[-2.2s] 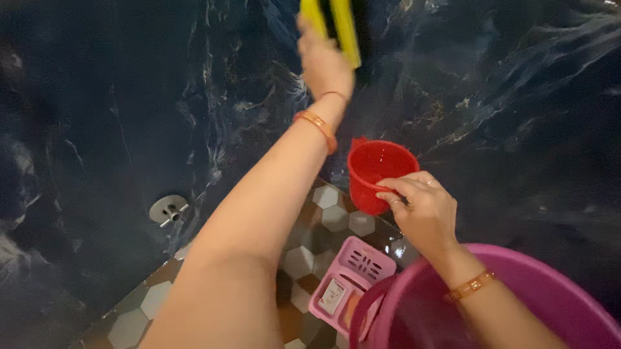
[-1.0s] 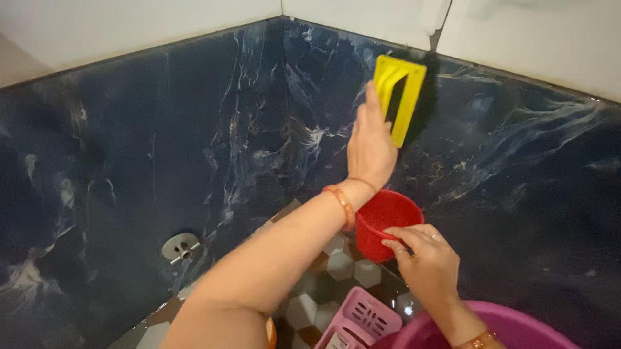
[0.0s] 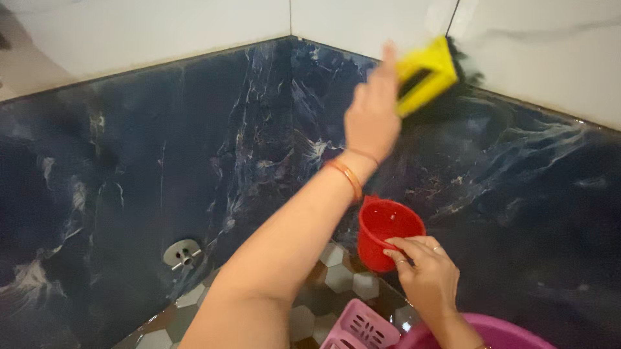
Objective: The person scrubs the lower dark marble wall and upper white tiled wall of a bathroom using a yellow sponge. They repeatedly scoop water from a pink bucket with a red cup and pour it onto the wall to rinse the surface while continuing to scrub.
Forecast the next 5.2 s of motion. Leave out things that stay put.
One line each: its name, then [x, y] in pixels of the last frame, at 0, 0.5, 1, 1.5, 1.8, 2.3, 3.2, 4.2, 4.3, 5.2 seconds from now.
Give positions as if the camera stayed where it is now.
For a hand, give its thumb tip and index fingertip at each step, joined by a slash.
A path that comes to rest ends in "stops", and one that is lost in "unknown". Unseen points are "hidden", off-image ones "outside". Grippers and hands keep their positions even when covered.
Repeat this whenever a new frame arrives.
yellow scrubber with dark pad: [422, 80] [424, 54] [417, 59] [413, 47] [377, 30] [373, 35] [414, 76] [494, 115] [513, 130] [571, 138]
red plastic mug: [390, 234] [391, 232] [391, 231] [387, 233] [387, 233] [386, 233] [425, 201] outside outside outside
left hand: [386, 94]/[387, 45] [394, 79]/[393, 34] [410, 82]/[391, 41] [405, 67]/[385, 27] [383, 45]/[353, 12] [376, 51]/[345, 15] [398, 89]/[376, 54] [495, 135]/[474, 101] [517, 152]/[496, 118] [568, 166]/[543, 128]
right hand: [391, 250]/[394, 240] [392, 247]/[395, 239] [392, 246]/[394, 236] [388, 247]/[390, 237] [388, 247]/[390, 238] [388, 248]/[392, 238] [438, 214]/[447, 197] outside outside outside

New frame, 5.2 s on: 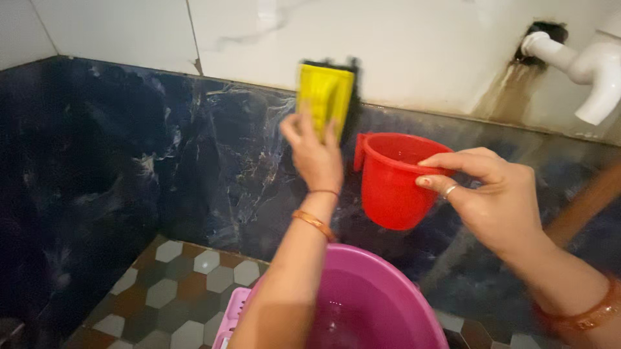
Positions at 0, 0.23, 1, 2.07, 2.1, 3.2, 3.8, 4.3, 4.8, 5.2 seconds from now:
yellow scrubber with dark pad: [327, 102] [320, 93] [350, 88] [342, 99] [352, 103] [309, 98] [338, 107] [334, 115] [341, 119] [345, 137]
red plastic mug: [402, 180] [402, 180] [408, 185] [418, 188] [418, 188] [402, 192] [394, 193] [399, 191] [413, 184] [410, 196]
left hand: [334, 122]/[308, 99] [324, 115]/[298, 93] [345, 110]/[325, 82] [350, 119]/[325, 93] [355, 122]/[332, 95] [321, 118]/[294, 97] [334, 128]/[313, 104] [336, 135]/[315, 113] [343, 139]/[322, 118] [349, 153]/[328, 135]
right hand: [424, 181]/[428, 162] [426, 183]/[430, 163] [433, 184]/[436, 165] [439, 179]/[443, 161] [439, 179]/[443, 161] [424, 180]/[426, 164] [413, 181]/[416, 164] [422, 182]/[425, 164] [435, 177]/[441, 158] [426, 186]/[433, 169]

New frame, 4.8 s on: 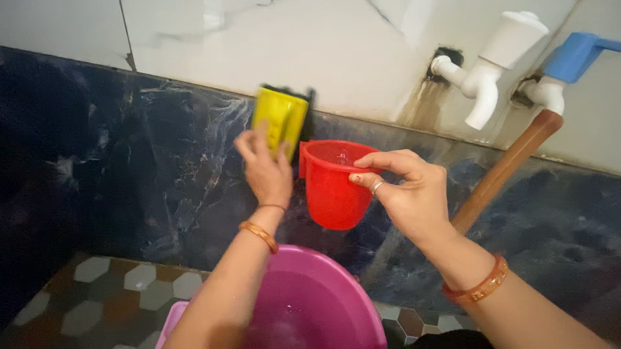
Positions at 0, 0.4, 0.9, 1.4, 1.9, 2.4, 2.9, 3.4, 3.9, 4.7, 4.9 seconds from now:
yellow scrubber with dark pad: [279, 125] [284, 142] [239, 130] [254, 136] [250, 110] [263, 156] [253, 165] [241, 152] [247, 127] [301, 120] [328, 141]
red plastic mug: [340, 184] [339, 196] [300, 230] [294, 227] [293, 223] [295, 233] [293, 235] [283, 231] [282, 228] [297, 236] [301, 239]
left hand: [282, 145]/[261, 124] [288, 158]/[267, 140] [249, 150]/[226, 128] [245, 164]/[236, 132] [235, 142]/[237, 108] [245, 175]/[259, 157] [239, 183]/[254, 168] [221, 176]/[231, 154] [234, 153]/[237, 128] [281, 146]/[293, 119] [315, 154]/[331, 133]
right hand: [357, 178]/[361, 161] [352, 186]/[357, 171] [310, 224]/[312, 211] [305, 229]/[306, 218] [300, 252]/[302, 244] [311, 264]/[309, 261] [312, 270]/[301, 261] [297, 266]/[297, 261] [290, 264]/[296, 258] [315, 272]/[312, 267] [322, 274]/[316, 269]

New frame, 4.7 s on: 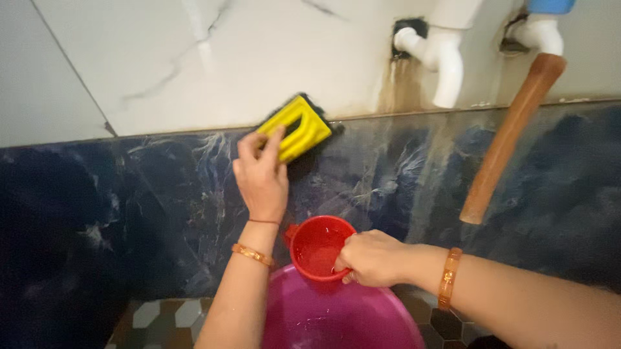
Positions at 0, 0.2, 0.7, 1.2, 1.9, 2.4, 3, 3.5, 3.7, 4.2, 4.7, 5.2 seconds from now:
yellow scrubber with dark pad: [293, 130] [326, 144] [370, 146] [337, 123] [237, 41] [224, 91] [181, 141] [187, 164] [107, 178] [129, 161] [156, 152] [165, 148]
red plastic mug: [322, 249] [329, 251] [342, 254] [363, 248] [363, 172] [298, 179] [263, 206] [259, 216] [260, 218] [254, 249] [112, 106] [245, 192]
left hand: [281, 163]/[284, 132] [317, 161]/[327, 136] [360, 158]/[377, 135] [322, 140]/[340, 113] [234, 81]/[218, 38] [207, 124]/[203, 92] [176, 168]/[154, 144] [182, 186]/[157, 165] [121, 179]/[72, 177] [142, 168]/[99, 155] [167, 170]/[132, 145] [174, 163]/[143, 145]
right hand: [350, 283]/[346, 277] [357, 283]/[350, 278] [361, 283]/[357, 278] [375, 272]/[372, 260] [358, 204]/[340, 176] [315, 208]/[302, 184] [300, 238]/[290, 219] [296, 247]/[284, 227] [298, 249]/[286, 229] [290, 268]/[281, 252] [163, 82]/[156, 60] [266, 168]/[265, 158]

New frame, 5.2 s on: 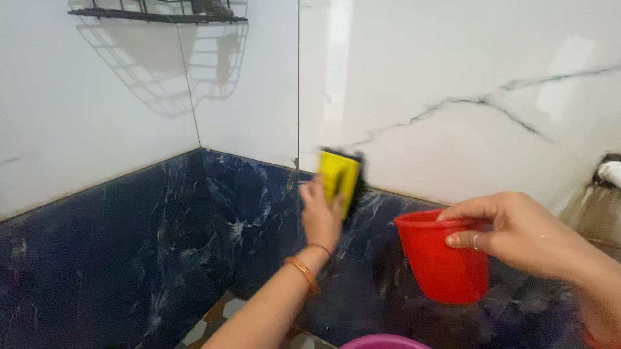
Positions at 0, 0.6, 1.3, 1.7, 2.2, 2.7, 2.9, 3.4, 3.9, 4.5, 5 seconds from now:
yellow scrubber with dark pad: [340, 183] [341, 203] [355, 217] [353, 228] [361, 222] [358, 203] [370, 200] [380, 171] [485, 63] [517, 81] [375, 61]
red plastic mug: [445, 255] [419, 267] outside outside outside hidden hidden hidden hidden hidden hidden
left hand: [341, 197]/[325, 176] [339, 219]/[324, 194] [348, 234]/[339, 210] [349, 233]/[337, 214] [357, 234]/[341, 207] [356, 224]/[351, 198] [357, 226]/[360, 200] [362, 217]/[357, 183] [369, 223]/[369, 193] [371, 222]/[369, 180] [355, 218]/[336, 180]
right hand: [443, 237]/[440, 226] [428, 271]/[424, 255] outside outside outside [374, 213]/[365, 178] [383, 228]/[370, 202] [389, 191]/[381, 164] [470, 108]/[509, 69] [480, 121]/[542, 96] [369, 106]/[386, 67]

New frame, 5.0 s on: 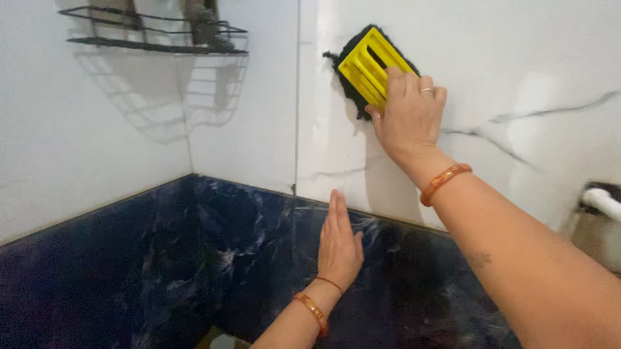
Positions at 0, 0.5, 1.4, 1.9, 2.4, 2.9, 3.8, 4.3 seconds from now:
yellow scrubber with dark pad: [377, 73] [301, 158] [321, 220] [312, 216] [298, 226] [272, 227] [263, 167] [235, 177]
left hand: [358, 232]/[338, 194] [306, 228]/[275, 199] [335, 238]/[300, 210] [331, 230]/[291, 213] [318, 231]/[280, 219] [288, 230]/[253, 229] [280, 177]/[234, 170] [254, 179]/[211, 184]
right hand: [371, 117]/[389, 79] [317, 175]/[307, 152] [358, 256]/[354, 212] [379, 264]/[382, 226] [383, 264]/[384, 229] [381, 266]/[383, 230] [289, 208]/[279, 167] [290, 205]/[286, 167]

